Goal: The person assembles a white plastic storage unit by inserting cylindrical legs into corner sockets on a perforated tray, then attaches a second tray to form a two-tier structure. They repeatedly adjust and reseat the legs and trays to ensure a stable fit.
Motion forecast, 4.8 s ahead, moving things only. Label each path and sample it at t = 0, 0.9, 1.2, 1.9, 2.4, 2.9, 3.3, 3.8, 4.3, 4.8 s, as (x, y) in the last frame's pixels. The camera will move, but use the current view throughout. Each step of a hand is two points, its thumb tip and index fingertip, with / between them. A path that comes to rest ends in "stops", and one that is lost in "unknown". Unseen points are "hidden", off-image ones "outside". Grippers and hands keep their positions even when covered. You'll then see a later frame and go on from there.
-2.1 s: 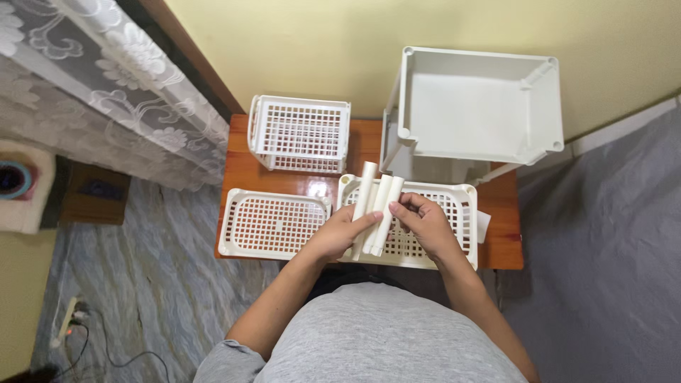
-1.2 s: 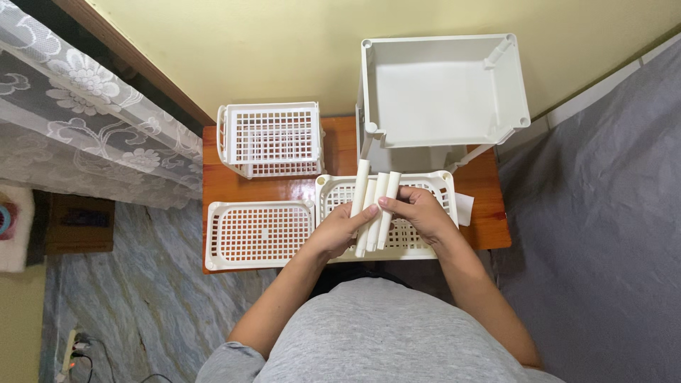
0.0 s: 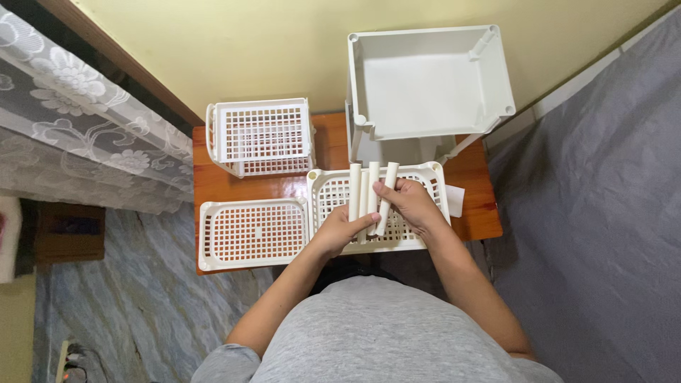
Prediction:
white plastic tube leg: (386, 199) (457, 155) (454, 158) stops
white plastic tube leg: (372, 198) (349, 193) stops
white plastic tube leg: (354, 199) (336, 196) stops
white plastic tube leg: (363, 206) (343, 203) stops
left hand: (376, 216)/(375, 219) (355, 203)/(361, 206) stops
right hand: (377, 183)/(371, 192) (444, 157)/(446, 150) (440, 165)/(443, 157) (437, 171)/(436, 162) (434, 166)/(439, 158) (437, 166)/(439, 157) (431, 165)/(444, 164) (437, 167)/(437, 153) (436, 165)/(441, 156) (443, 139)/(444, 166)

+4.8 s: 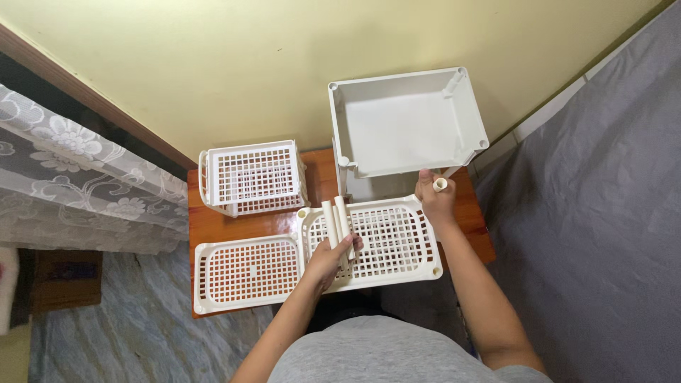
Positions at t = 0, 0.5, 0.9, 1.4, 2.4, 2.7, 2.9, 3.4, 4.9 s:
right hand: (424, 170)/(429, 195) (417, 176)/(431, 198) (424, 167)/(428, 197) (417, 177)/(432, 199) (420, 172)/(430, 200) (420, 169)/(425, 197) (412, 185)/(421, 196) (428, 168)/(426, 197) (404, 208)/(414, 201)

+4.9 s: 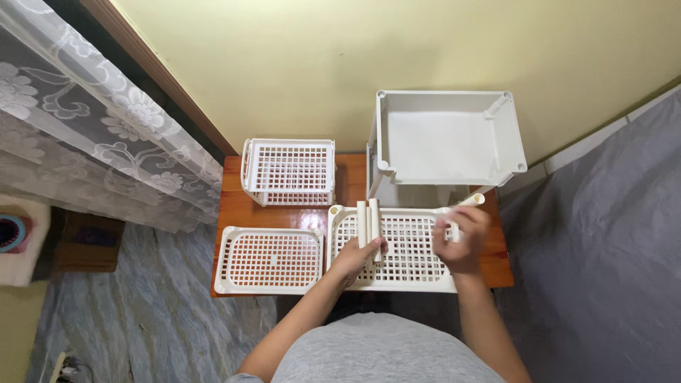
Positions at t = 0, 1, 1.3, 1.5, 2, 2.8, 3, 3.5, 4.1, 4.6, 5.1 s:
white plastic tube leg: (376, 229) (410, 235) (468, 241) (480, 266) (479, 280) (471, 285) (472, 288) stops
right hand: (440, 218)/(452, 213) (408, 230)/(405, 229) (460, 235)/(460, 238) (471, 252)/(472, 269) (465, 264)/(468, 289) (457, 272)/(462, 295) (464, 269)/(459, 292) (450, 283)/(462, 300) (455, 269)/(454, 289) (453, 287)/(467, 302) (462, 270)/(461, 294)

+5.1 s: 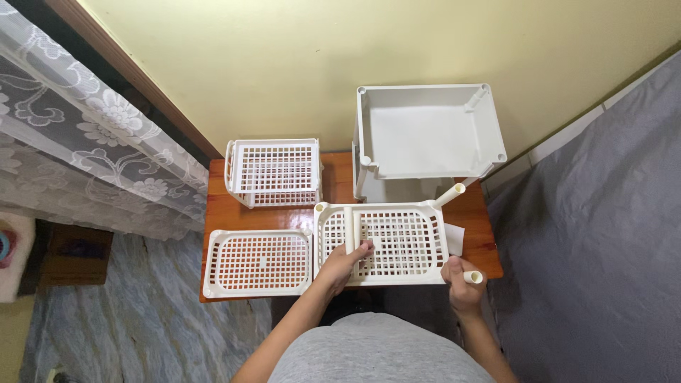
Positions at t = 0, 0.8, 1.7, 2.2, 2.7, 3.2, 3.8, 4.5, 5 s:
white plastic tube leg: (349, 236) (351, 236) (351, 237) (350, 238) (350, 236) (350, 236) (338, 234) (354, 253) (337, 245)
white plastic tube leg: (356, 242) (358, 240) (358, 243) (358, 242) (357, 242) (357, 240) (347, 241) (362, 264) (379, 254)
left hand: (365, 245)/(371, 244) (367, 245)/(373, 245) (366, 246)/(372, 246) (367, 246)/(372, 246) (366, 245)/(372, 245) (366, 245)/(370, 245) (356, 241)/(369, 241) (369, 268)/(385, 271) (355, 260)/(366, 256)
right hand: (451, 258)/(451, 281) (456, 257)/(456, 282) (454, 260)/(456, 286) (444, 273)/(456, 290) (455, 257)/(454, 283) (447, 258)/(448, 273) (484, 264)/(495, 238) (376, 243)/(370, 230) (390, 228)/(384, 222)

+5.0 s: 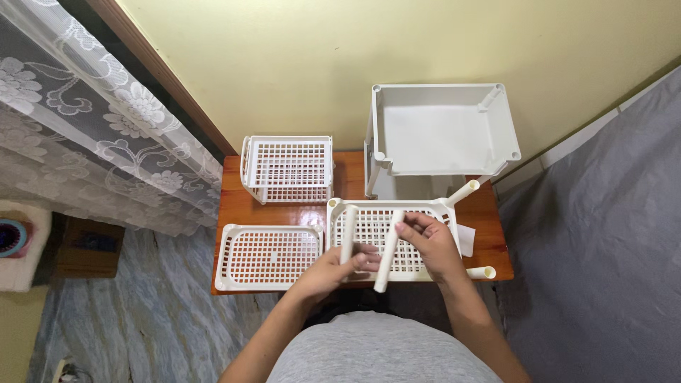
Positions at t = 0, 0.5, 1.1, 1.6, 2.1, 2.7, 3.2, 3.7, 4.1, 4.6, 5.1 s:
white plastic tube leg: (347, 240) (298, 191) (313, 192) (320, 193) (321, 193) (326, 197) stops
white plastic tube leg: (388, 251) (397, 240) (386, 248) stops
left hand: (365, 256)/(375, 253) (304, 197)/(312, 195) (323, 201)/(322, 188) (321, 203)/(327, 191) (325, 203)/(329, 191) (330, 205)/(330, 195) (327, 202)/(333, 194) (337, 202)/(330, 197) (329, 206)/(334, 198) (342, 196)/(330, 187) (342, 186)/(334, 203)
right hand: (400, 225)/(394, 219) (383, 242)/(388, 231) (387, 255)/(382, 221) stops

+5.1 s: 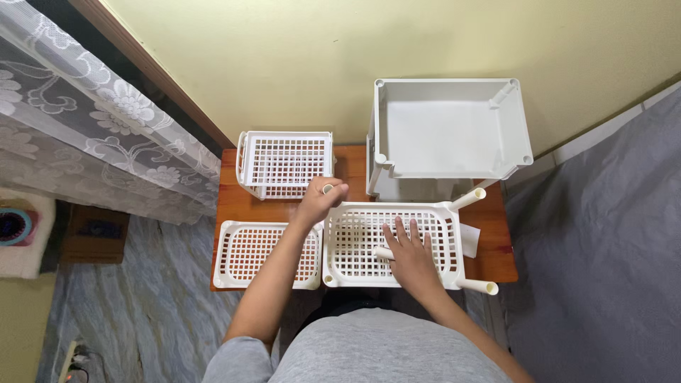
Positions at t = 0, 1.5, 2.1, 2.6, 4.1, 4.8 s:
left hand: (344, 187)/(336, 204) (345, 180)/(339, 203) (352, 193)/(332, 207) (342, 179)/(339, 198) (344, 175)/(339, 201) (348, 197)/(341, 183)

